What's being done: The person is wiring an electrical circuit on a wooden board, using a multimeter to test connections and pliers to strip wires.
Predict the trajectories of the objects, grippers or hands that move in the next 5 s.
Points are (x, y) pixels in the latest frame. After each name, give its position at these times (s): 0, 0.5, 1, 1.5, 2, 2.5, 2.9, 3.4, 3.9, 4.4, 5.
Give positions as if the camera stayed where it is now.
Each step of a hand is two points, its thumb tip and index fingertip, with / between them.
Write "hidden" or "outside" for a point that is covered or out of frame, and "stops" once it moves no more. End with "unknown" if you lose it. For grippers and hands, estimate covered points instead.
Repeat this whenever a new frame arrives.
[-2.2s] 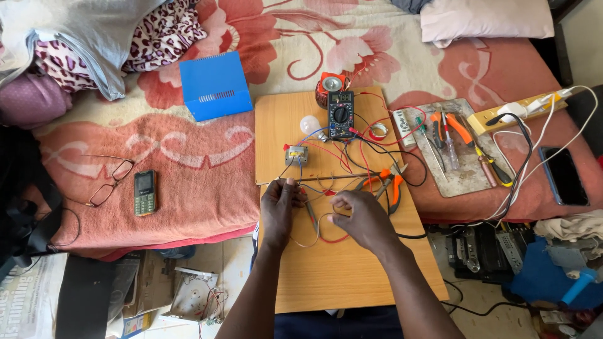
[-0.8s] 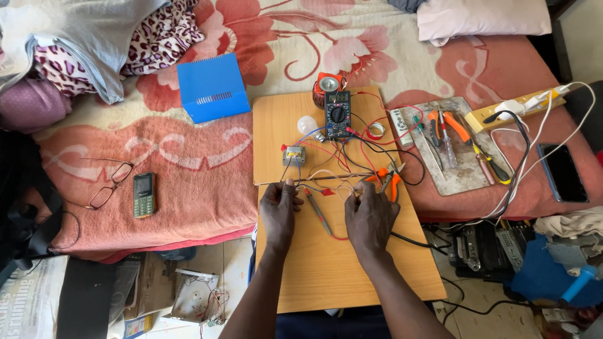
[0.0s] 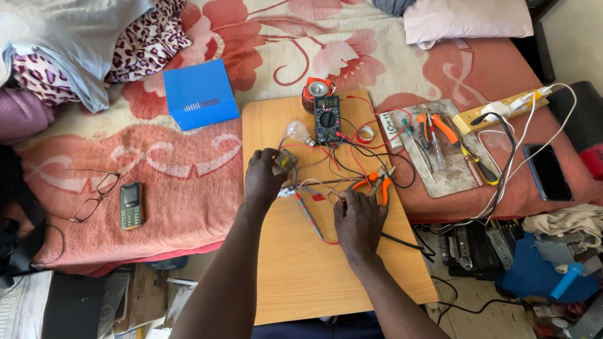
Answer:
small transformer with leads: (285, 161) (277, 167) (276, 172) (277, 173) (275, 171) (275, 171) (277, 170) (280, 170) stops
thin white wire: (316, 182) (311, 179) (313, 190) (307, 192) (320, 165) (319, 168) (321, 175) (317, 181) (315, 184) (316, 185) (313, 171)
black power cable: (398, 240) (399, 241) (398, 240) (391, 228) (391, 228) (391, 228) (391, 228) (391, 228) (391, 228) (405, 232) (399, 221)
left hand: (285, 176)/(278, 155) (280, 170)/(269, 166) (279, 177)/(266, 175) (281, 178)/(266, 176) (277, 177)/(264, 176) (278, 176)/(264, 175) (279, 175)/(265, 174) (286, 178)/(268, 175) (289, 181)/(271, 175) (290, 180)/(272, 175) (291, 180)/(273, 171)
right hand: (339, 198)/(342, 199) (340, 199)/(344, 198) (340, 198)/(343, 199) (314, 201)/(319, 193) (343, 182)/(345, 177) (325, 195)/(332, 179) (337, 187)/(347, 171) (326, 187)/(333, 173) (383, 187)/(382, 178) (339, 216)/(351, 206) (339, 200)/(348, 197)

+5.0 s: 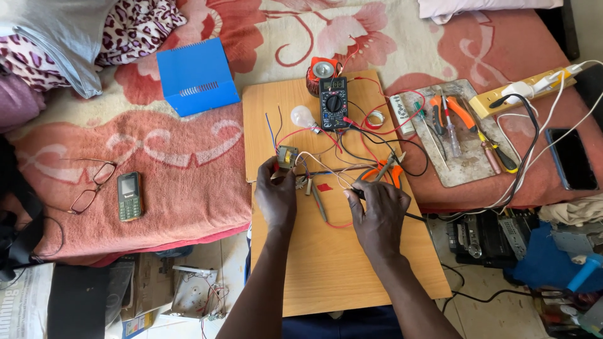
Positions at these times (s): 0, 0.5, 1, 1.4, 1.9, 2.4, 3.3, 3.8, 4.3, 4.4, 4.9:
thin white wire: (318, 160) (313, 169) (323, 160) (334, 175) (323, 172) (318, 196) (358, 181) (396, 146) (393, 147) (384, 153) (329, 192)
black power cable: (412, 216) (408, 215) (406, 218) (385, 210) stops
left hand: (294, 169)/(275, 159) (321, 174)/(330, 186) (323, 161)/(332, 165) (337, 179)/(334, 193) (313, 172)/(333, 186) (319, 175)/(331, 183) (332, 207)/(333, 204) (328, 217)/(327, 196) (320, 203)/(317, 196) (325, 200)/(316, 193) (334, 208)/(328, 200)
right hand: (345, 191)/(355, 188) (336, 193)/(345, 188) (331, 204)/(337, 203) (357, 178)/(342, 184) (331, 171)/(328, 166) (340, 179)/(340, 189) (352, 178)/(344, 182) (399, 137)/(384, 142) (397, 138)/(381, 145) (388, 142)/(374, 148) (307, 193)/(304, 200)

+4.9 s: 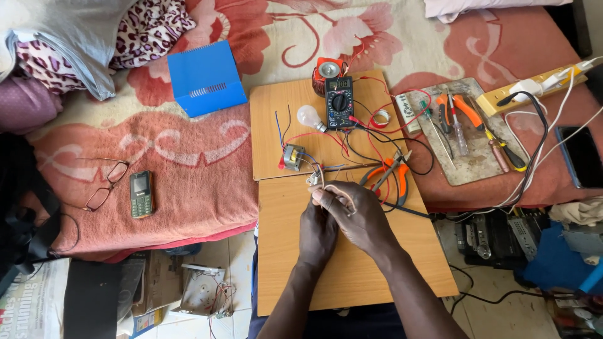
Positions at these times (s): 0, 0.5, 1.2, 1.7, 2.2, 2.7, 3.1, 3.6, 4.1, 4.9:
thin white wire: (334, 190) (329, 187) (303, 193) (302, 193) (294, 195) (293, 197) (290, 199) (274, 190) (277, 178) (279, 185)
black power cable: (400, 208) (400, 208) (373, 200) (372, 198) (364, 200) (418, 214) (407, 185) (399, 175) (415, 170) (409, 169)
left hand: (340, 206)/(334, 198) (328, 193)/(336, 198) (312, 190)/(324, 192) (313, 189)/(325, 192) (302, 187)/(319, 192) (293, 187)/(313, 187) (289, 184)/(308, 184) (263, 174)/(285, 171) (283, 180)/(265, 181) (328, 170)/(325, 168)
right hand: (312, 190)/(310, 197) (393, 190)/(394, 187) (381, 213)/(383, 201) (385, 200)/(386, 194) (363, 200)/(374, 196) (361, 198)/(362, 192) (343, 161)/(347, 155) (340, 155)/(343, 148) (348, 155)/(348, 144) (358, 153)/(354, 145)

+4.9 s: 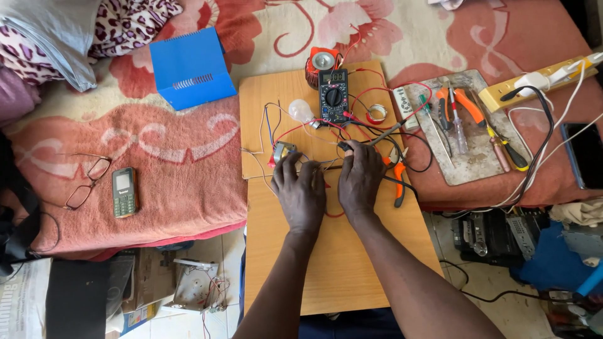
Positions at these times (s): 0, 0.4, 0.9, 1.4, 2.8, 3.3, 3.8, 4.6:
thin white wire: (268, 184) (274, 184) (274, 184) (274, 184) (265, 190) (264, 173) (264, 167) (266, 167)
left hand: (318, 169)/(316, 167) (329, 169)/(327, 165) (343, 182)/(339, 181) (327, 177)/(327, 177) (305, 177)/(309, 170) (325, 158)/(333, 141) (319, 164)/(323, 158) (324, 170)/(322, 167)
right hand: (351, 151)/(347, 143) (350, 151)/(346, 142) (356, 148)/(356, 138) (359, 148)/(358, 140) (350, 158)/(346, 150) (348, 161)/(343, 155) (347, 159)/(341, 155) (343, 168)/(336, 163)

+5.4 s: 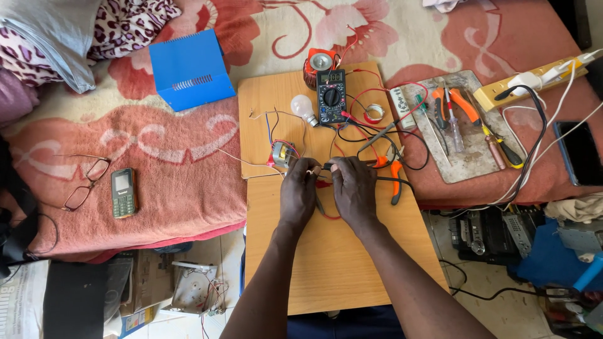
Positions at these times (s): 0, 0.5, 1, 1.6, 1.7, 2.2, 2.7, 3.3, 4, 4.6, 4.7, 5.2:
thin white wire: (266, 167) (267, 166) (267, 166) (267, 169) (268, 171) (262, 172) (258, 174) (256, 176) (264, 194) (257, 191) stops
black power cable: (396, 180) (394, 180) (395, 180) (395, 177) (394, 178) (394, 181) (393, 186) (392, 191) stops
left hand: (318, 167)/(319, 167) (316, 170)/(319, 170) (309, 168)/(316, 161) (327, 166)/(326, 171) (331, 168)/(327, 168) (304, 163)/(307, 172) (286, 170)/(299, 175) (294, 175)/(301, 177) (299, 177)/(293, 168) (294, 169)/(297, 173) stops
right hand: (336, 166)/(329, 163) (333, 167)/(329, 164) (336, 172)/(334, 159) (326, 167)/(328, 152) (329, 167)/(329, 151) (319, 179)/(322, 167) (318, 192)/(322, 186) (317, 190)/(321, 181) (323, 190)/(324, 178) (324, 185)/(325, 177) stops

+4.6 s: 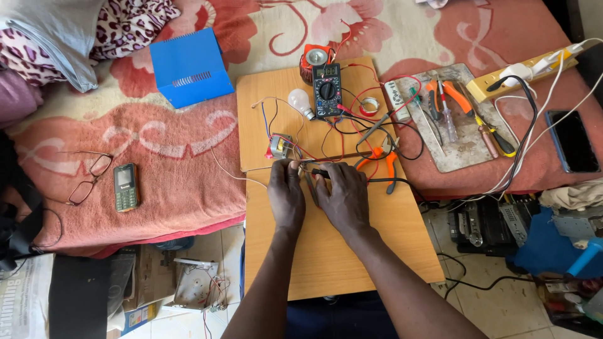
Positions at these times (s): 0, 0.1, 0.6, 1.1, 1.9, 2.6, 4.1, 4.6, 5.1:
left hand: (292, 160)/(295, 164) (297, 162)/(299, 164) (295, 161)/(296, 163) (296, 164)/(298, 165) (309, 166)/(307, 168) (306, 165)/(306, 169) (319, 169)/(317, 172) (316, 168)/(318, 169) (315, 169)/(314, 172)

